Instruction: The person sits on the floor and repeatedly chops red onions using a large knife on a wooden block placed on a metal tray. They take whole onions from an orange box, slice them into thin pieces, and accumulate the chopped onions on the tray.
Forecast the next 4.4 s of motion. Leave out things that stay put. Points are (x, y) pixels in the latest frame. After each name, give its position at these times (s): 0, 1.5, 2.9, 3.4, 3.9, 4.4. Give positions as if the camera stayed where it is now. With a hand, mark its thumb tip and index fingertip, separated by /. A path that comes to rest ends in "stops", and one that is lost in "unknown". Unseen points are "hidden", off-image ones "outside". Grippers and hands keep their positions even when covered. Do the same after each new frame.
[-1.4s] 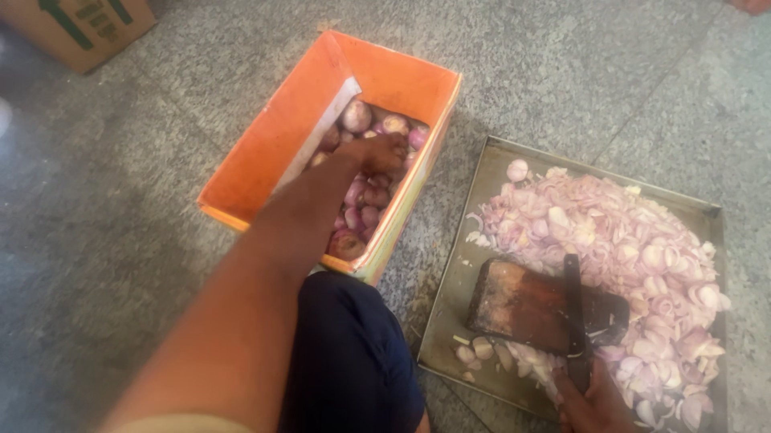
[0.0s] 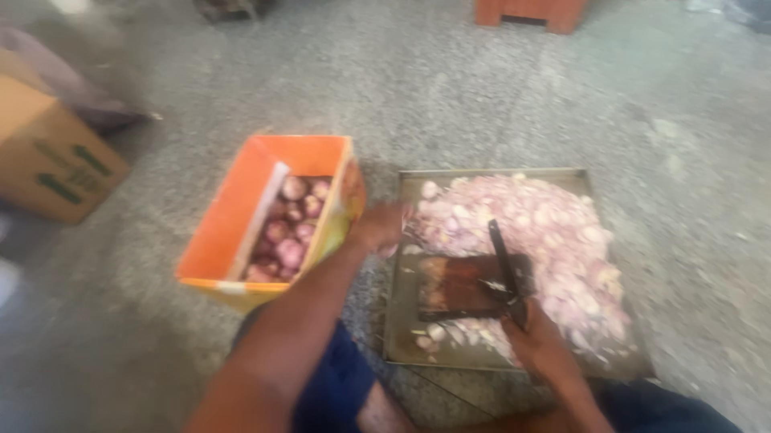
large black knife: (506, 272) (490, 278) (478, 271) (476, 270) (489, 274) (496, 270)
handful of peeled red onions: (395, 233) (370, 253) stops
handful of peeled red onions: hidden hidden hidden (299, 228) (376, 221) (357, 281)
left hand: (401, 241)/(406, 221) (327, 244)/(333, 244) (318, 243)/(321, 243) (312, 229)/(313, 226) (378, 234)/(379, 224) (378, 283)/(372, 262)
right hand: (504, 318)/(514, 315) (491, 321)/(502, 313) (478, 310)/(491, 296) (478, 310)/(489, 297) (494, 319)/(509, 303) (504, 319)/(517, 304)

